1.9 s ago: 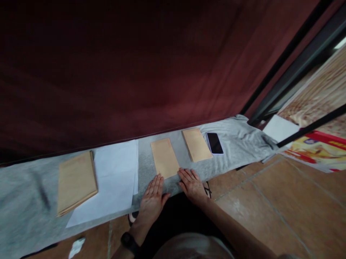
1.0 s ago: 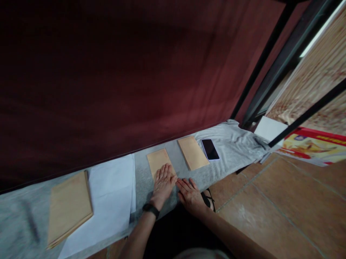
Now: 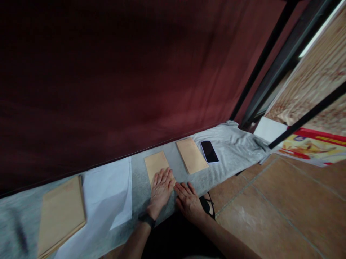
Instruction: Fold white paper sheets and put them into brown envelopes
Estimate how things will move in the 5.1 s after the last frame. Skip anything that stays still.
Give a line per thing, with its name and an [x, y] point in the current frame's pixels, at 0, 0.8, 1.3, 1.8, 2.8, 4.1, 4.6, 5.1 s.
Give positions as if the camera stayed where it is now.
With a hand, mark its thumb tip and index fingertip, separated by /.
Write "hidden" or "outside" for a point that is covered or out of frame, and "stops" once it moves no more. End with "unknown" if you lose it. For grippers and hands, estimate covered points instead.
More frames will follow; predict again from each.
brown envelope: [158, 170] [159, 174] [166, 167] [187, 158] [191, 154] stops
white paper sheet: [107, 197] [107, 197] [107, 197] [107, 197] [107, 197] [102, 207] [133, 196] [156, 181]
right hand: [178, 199]/[173, 188] [178, 198]/[172, 188] [183, 187]/[179, 188] [193, 173]/[194, 177] [197, 167]/[196, 173] [195, 176]/[196, 179] [180, 186]/[179, 188] [178, 184]/[177, 183]

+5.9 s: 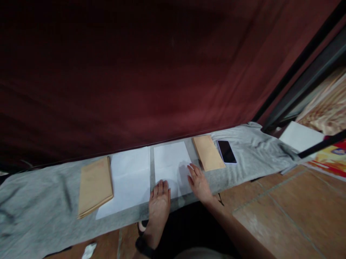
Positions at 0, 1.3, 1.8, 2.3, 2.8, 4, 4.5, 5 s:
white paper sheet: [174, 169] [173, 170] [173, 169] [173, 170] [173, 170] [173, 169] [173, 169] [176, 179]
left hand: [168, 191]/[167, 183] [175, 163]/[175, 154] [169, 158]/[165, 151] [170, 165]/[169, 156] [172, 164]/[169, 156] [171, 198]/[170, 184] [161, 201]/[170, 188] [157, 217]/[168, 207]
right hand: [189, 178]/[186, 167] [182, 184]/[182, 171] [182, 185]/[182, 172] [170, 158]/[169, 154] [176, 151]/[177, 144] [180, 175]/[180, 164] [183, 178]/[180, 168] [203, 211]/[197, 190]

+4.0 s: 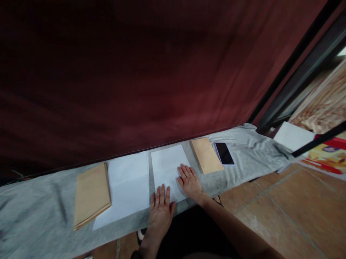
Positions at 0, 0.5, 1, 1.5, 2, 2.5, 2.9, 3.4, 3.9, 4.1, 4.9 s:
white paper sheet: [172, 173] [172, 172] [175, 182] [176, 188] [177, 192] [171, 177] stops
left hand: [171, 203]/[169, 189] [161, 207]/[169, 192] [157, 224]/[168, 212] [152, 209]/[158, 197] [155, 213]/[164, 206] [155, 190]/[156, 194] [153, 183]/[151, 185] [154, 181]/[151, 183] [153, 181]/[150, 183] [163, 178]/[161, 175] [166, 180]/[165, 170]
right hand: [179, 179]/[179, 168] [182, 181]/[179, 172] [204, 215]/[197, 193] [198, 197]/[191, 191] [201, 196]/[192, 196] [191, 175]/[191, 178] [188, 169]/[189, 170] [189, 169]/[188, 166] [175, 177]/[176, 166] [176, 177]/[176, 166] [167, 173]/[166, 166]

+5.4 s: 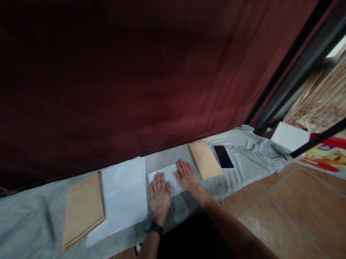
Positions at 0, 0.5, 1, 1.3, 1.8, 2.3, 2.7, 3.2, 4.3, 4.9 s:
left hand: [167, 185]/[162, 174] [167, 185]/[162, 174] [165, 193]/[155, 185] [179, 178]/[173, 169] [169, 185]/[162, 175] [169, 207]/[165, 193] [167, 211]/[160, 198] [160, 196]/[154, 188] [160, 193]/[154, 182] [181, 187]/[178, 177]
right hand: [176, 173]/[177, 164] [175, 186]/[173, 176] [175, 187]/[174, 176] [177, 188]/[174, 176] [174, 187]/[173, 176] [175, 186]/[174, 175] [185, 186]/[186, 175] [174, 201]/[174, 188] [183, 191]/[178, 191] [182, 192]/[178, 180]

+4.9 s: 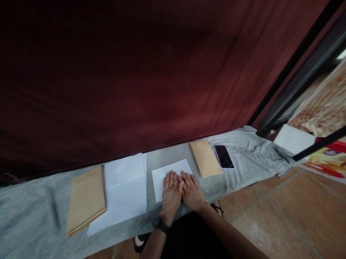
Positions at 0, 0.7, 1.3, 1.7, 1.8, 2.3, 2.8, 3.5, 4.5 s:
left hand: [180, 184]/[178, 174] [166, 180]/[163, 169] [167, 178]/[160, 169] [167, 178]/[160, 170] [167, 178]/[160, 170] [172, 194]/[167, 182] [174, 196]/[170, 184] [172, 200]/[168, 187] [174, 195]/[175, 181]
right hand: [181, 189]/[177, 177] [170, 180]/[168, 171] [178, 172]/[181, 162] [178, 181]/[177, 170] [177, 187]/[175, 176] [176, 187]/[176, 176] [177, 187]/[177, 176] [185, 185]/[187, 174] [177, 194]/[173, 182]

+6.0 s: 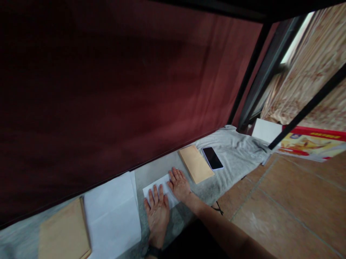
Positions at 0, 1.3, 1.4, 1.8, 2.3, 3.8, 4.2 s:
white paper sheet: [165, 192] [166, 193] [167, 194] [166, 192] [165, 191] [172, 195] [173, 194]
left hand: [164, 198]/[161, 186] [172, 222]/[165, 208] [172, 223]/[163, 209] [171, 212]/[164, 200] [171, 214]/[164, 200] [186, 191]/[187, 182] [161, 187]/[157, 179]
right hand: [168, 183]/[169, 172] [176, 199]/[176, 185] [176, 198]/[177, 185] [179, 195]/[177, 183] [182, 182]/[182, 179] [186, 215]/[177, 210] [185, 217]/[177, 212]

